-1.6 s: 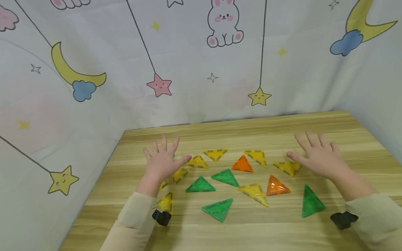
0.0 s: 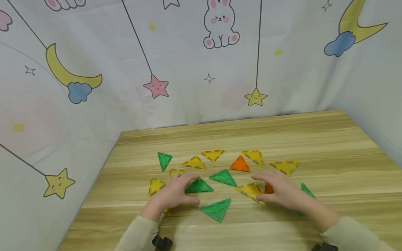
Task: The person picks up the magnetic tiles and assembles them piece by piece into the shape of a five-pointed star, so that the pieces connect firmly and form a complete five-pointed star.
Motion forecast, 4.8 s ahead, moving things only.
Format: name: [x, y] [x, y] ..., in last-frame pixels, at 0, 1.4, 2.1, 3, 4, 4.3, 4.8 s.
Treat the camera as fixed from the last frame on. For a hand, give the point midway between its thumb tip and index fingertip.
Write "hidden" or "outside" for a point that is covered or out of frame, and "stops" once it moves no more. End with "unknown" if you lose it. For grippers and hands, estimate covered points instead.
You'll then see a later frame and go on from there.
orange triangular magnetic tile: [239, 165] [239, 165] [242, 166] [244, 168] [245, 166] [247, 167] [249, 173]
orange triangular magnetic tile: [269, 188] [269, 188] [273, 183] [276, 182] [275, 176] [271, 172] [264, 175]
left hand: [197, 186] [237, 162] [241, 163] [243, 167] [244, 164] [248, 165] [251, 171]
right hand: [250, 185] [266, 182] [262, 181] [265, 181] [264, 174] [260, 170] [252, 173]

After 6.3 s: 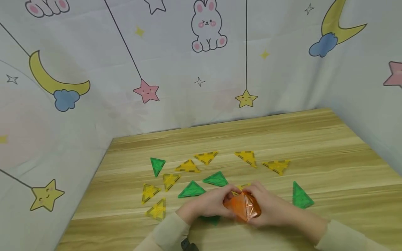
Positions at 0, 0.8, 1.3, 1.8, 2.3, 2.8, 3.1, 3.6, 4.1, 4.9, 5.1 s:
orange triangular magnetic tile: [237, 205] [235, 200] [245, 196] [242, 208] [241, 210] [240, 209] stops
orange triangular magnetic tile: [252, 206] [249, 201] [259, 197] [256, 209] [255, 211] [255, 209] [255, 209] [255, 209] [255, 209] [255, 207] [250, 209]
yellow triangular magnetic tile: [158, 210] [158, 210] [158, 210] [158, 210] [158, 210] [158, 210] [158, 210] [158, 210] [159, 209] [165, 207] [165, 206]
yellow triangular magnetic tile: [242, 188] [242, 182] [251, 178] stops
green triangular magnetic tile: [212, 220] [214, 216] [217, 214] [216, 212] stops
left hand: [236, 202] [234, 197] [243, 194] [234, 203] [221, 204] [203, 199] [186, 199] [164, 207] [162, 208] [165, 206] [166, 206]
right hand: [239, 203] [238, 198] [247, 195] [245, 206] [242, 209] [241, 208] [241, 208] [241, 209] [242, 209] [239, 206] [231, 207]

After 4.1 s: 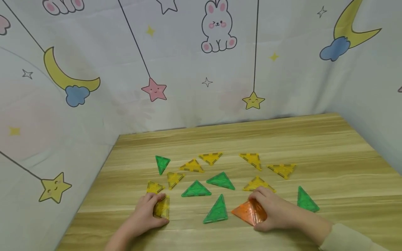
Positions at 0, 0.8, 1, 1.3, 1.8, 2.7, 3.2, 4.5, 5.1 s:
orange triangular magnetic tile: [243, 211] [244, 210] [243, 210] [246, 207] [251, 202] [242, 205] stops
orange triangular magnetic tile: [259, 212] [259, 211] [254, 212] [257, 209] [262, 205] [256, 218] [255, 220] stops
yellow triangular magnetic tile: [162, 207] [169, 205] [169, 205] [167, 206] [164, 208] [186, 204] [213, 204] [228, 206] [227, 206]
green triangular magnetic tile: [217, 211] [217, 211] [217, 211] [214, 213] [198, 216] stops
left hand: [166, 206] [168, 204] [169, 205] [165, 205] [163, 205] [184, 197] [209, 196] [215, 199] [177, 190]
right hand: [246, 212] [243, 209] [234, 208] [217, 215] [202, 216] [241, 205] [239, 204] stops

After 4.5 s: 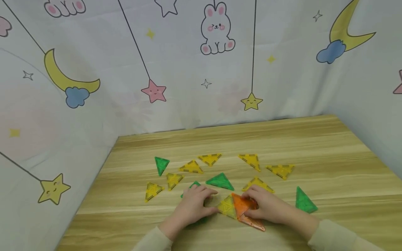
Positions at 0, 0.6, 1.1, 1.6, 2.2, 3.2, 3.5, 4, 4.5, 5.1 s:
yellow triangular magnetic tile: [153, 190] [153, 190] [154, 190] [154, 191] [153, 192] [150, 193] [154, 193] [176, 200] [199, 210] [210, 215]
left hand: [214, 200] [176, 191] [159, 187] [154, 186] [153, 190] [149, 189] [151, 188] [173, 192] [196, 200] [208, 206]

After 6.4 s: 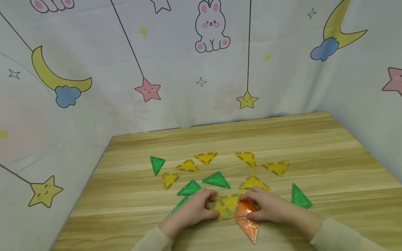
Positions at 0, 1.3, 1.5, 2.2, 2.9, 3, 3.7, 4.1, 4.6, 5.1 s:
yellow triangular magnetic tile: [170, 179] [170, 179] [170, 180] [168, 182] [169, 188] [174, 190] [201, 224] [207, 227] [222, 230] [222, 230]
left hand: [216, 201] [168, 177] [167, 179] [168, 181] [169, 187] [173, 190] [200, 224] [205, 227] [214, 226] [215, 218]

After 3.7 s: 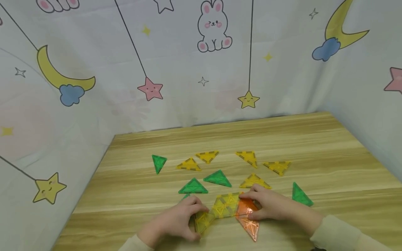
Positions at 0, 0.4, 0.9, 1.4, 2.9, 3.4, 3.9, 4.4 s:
orange triangular magnetic tile: [244, 207] [244, 207] [245, 206] [245, 208] [238, 213] stops
yellow triangular magnetic tile: [202, 222] [208, 225] [223, 228] stops
green triangular magnetic tile: [186, 197] [186, 197] [186, 197] [186, 197] [180, 207] [183, 203] [183, 202] [176, 199]
left hand: [202, 221] [206, 225] [215, 223] [216, 216] [180, 208] [178, 200] [181, 202] [173, 201]
right hand: [238, 205] [238, 205] [238, 205] [240, 206] [201, 191] [196, 191] [191, 184] [190, 187]

